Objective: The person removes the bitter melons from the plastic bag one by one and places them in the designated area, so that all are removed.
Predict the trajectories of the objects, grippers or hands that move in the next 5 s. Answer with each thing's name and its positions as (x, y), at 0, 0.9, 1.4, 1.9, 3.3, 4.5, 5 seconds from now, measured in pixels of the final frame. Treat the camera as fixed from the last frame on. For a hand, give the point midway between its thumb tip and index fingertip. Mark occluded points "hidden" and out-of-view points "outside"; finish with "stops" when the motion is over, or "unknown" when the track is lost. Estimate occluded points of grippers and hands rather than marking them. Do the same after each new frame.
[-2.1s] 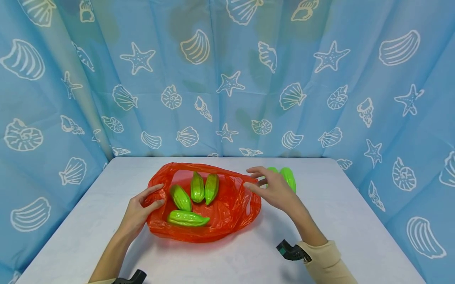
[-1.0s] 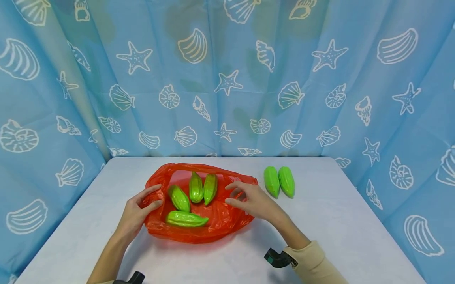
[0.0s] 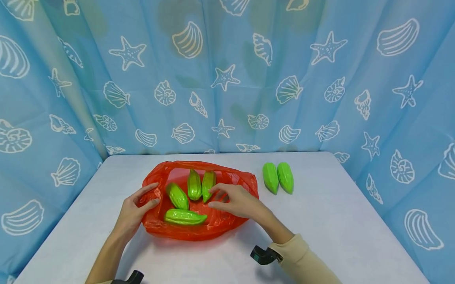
green bitter melon: (185, 217) (185, 217) (185, 217) (185, 217) (185, 218) (200, 212) (212, 208)
right hand: (213, 198) (194, 206) (189, 210) (188, 213) (187, 214) (203, 208) (214, 204)

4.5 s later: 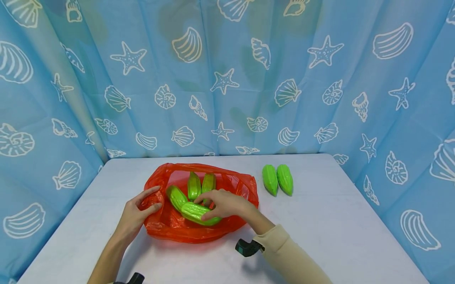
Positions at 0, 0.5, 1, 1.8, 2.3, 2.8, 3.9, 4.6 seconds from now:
green bitter melon: (200, 214) (212, 210) (223, 205) (240, 198) (251, 190) (263, 182) (288, 175) (293, 173)
right hand: (203, 210) (214, 206) (226, 200) (241, 194) (253, 185) (263, 178) (288, 170) (294, 168)

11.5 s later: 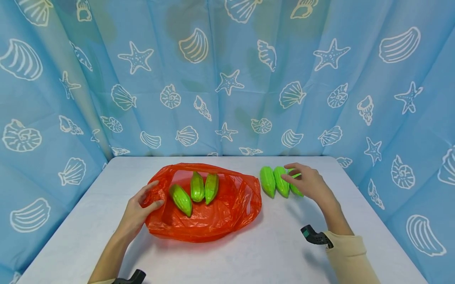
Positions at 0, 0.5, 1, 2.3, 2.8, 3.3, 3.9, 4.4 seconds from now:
right hand: (284, 171) (269, 177) (258, 182) (220, 187) (216, 183) (214, 181) stops

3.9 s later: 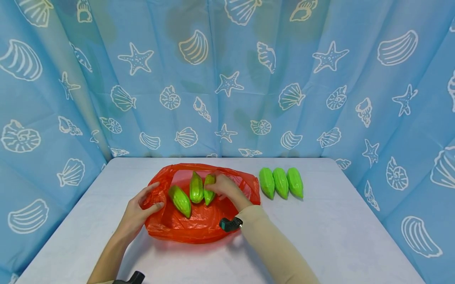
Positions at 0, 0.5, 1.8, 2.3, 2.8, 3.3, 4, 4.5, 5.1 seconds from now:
green bitter melon: (210, 189) (210, 190) (209, 196) (210, 197) (218, 199) (229, 201) (247, 200) (260, 198) (268, 197)
right hand: (213, 179) (212, 180) (210, 186) (211, 187) (217, 188) (229, 190) (247, 189) (259, 188) (268, 187)

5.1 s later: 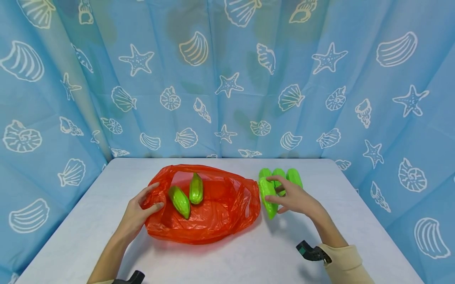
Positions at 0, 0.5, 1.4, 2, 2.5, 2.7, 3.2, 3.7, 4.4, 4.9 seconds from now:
green bitter melon: (268, 197) (271, 202) (273, 210) stops
right hand: (267, 188) (269, 191) (271, 199) (270, 198) (271, 198) (271, 198) (272, 198) (273, 192) (266, 187) (261, 185)

